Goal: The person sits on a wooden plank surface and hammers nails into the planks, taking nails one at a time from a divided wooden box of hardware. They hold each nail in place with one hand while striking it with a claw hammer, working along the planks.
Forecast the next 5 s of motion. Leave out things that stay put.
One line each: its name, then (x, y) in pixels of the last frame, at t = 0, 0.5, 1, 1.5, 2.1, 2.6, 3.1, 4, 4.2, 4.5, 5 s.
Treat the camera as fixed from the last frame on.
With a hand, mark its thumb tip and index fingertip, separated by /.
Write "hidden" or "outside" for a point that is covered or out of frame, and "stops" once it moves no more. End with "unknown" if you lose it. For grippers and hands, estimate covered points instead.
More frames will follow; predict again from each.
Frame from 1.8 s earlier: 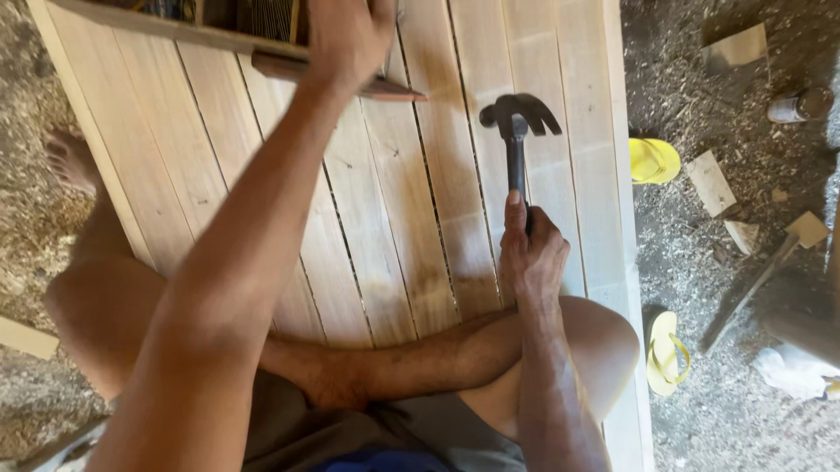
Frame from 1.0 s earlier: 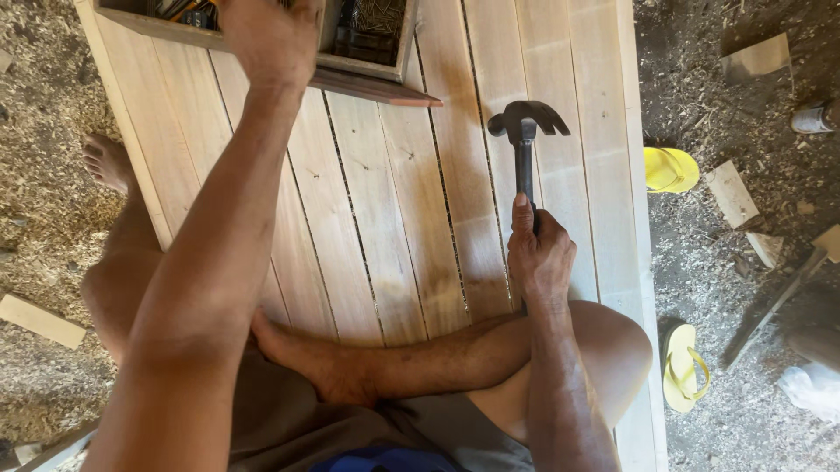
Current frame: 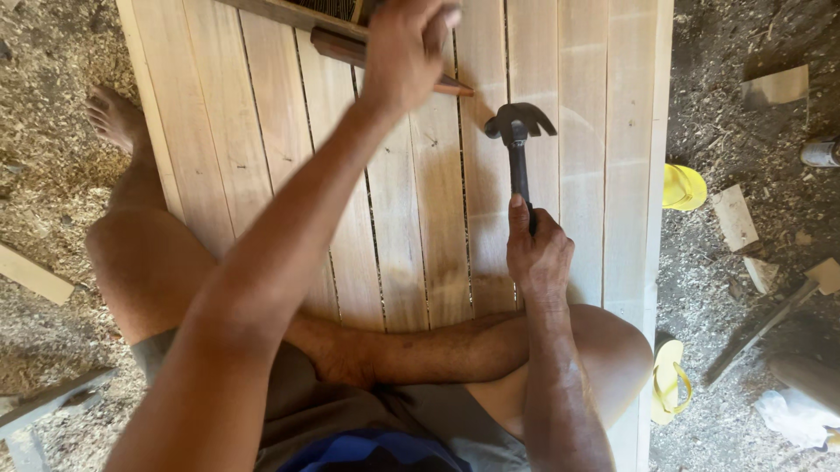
black claw hammer: (517, 157) (547, 161) (524, 166) (520, 170) (532, 171) (509, 153) (590, 146) (576, 170) (578, 171) (586, 172) (585, 172)
left hand: (449, 35)/(459, 33) (477, 136)/(483, 132) (475, 139)/(486, 131) (476, 137)/(488, 130) (470, 118)/(476, 97) unknown
right hand: (517, 198)/(520, 239) (545, 200)/(541, 239) (525, 209)/(533, 238) (525, 212)/(536, 240) (531, 210)/(538, 241) (514, 194)/(524, 226) (586, 199)/(582, 232) (580, 210)/(583, 236) stops

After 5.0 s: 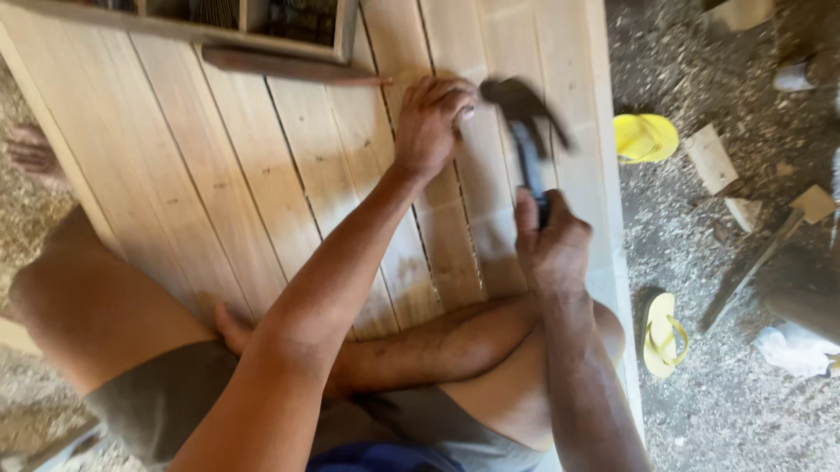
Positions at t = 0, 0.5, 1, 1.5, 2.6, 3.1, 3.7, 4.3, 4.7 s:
black claw hammer: (526, 147) (510, 143) (522, 124) (501, 130) (522, 118) (595, 140) (620, 144) (586, 144) (628, 157)
left hand: (461, 109)/(470, 104) (465, 108)/(473, 101) outside outside outside (517, 95)/(524, 92) (512, 101)/(516, 101) (505, 107)/(519, 100) (508, 106)/(521, 104)
right hand: (524, 191)/(535, 213) (521, 185)/(534, 213) (528, 166)/(540, 196) (512, 171)/(527, 200) (530, 161)/(536, 194) (590, 179)/(568, 217) (607, 183)/(577, 216) (580, 185)/(567, 215) (597, 192)/(577, 209)

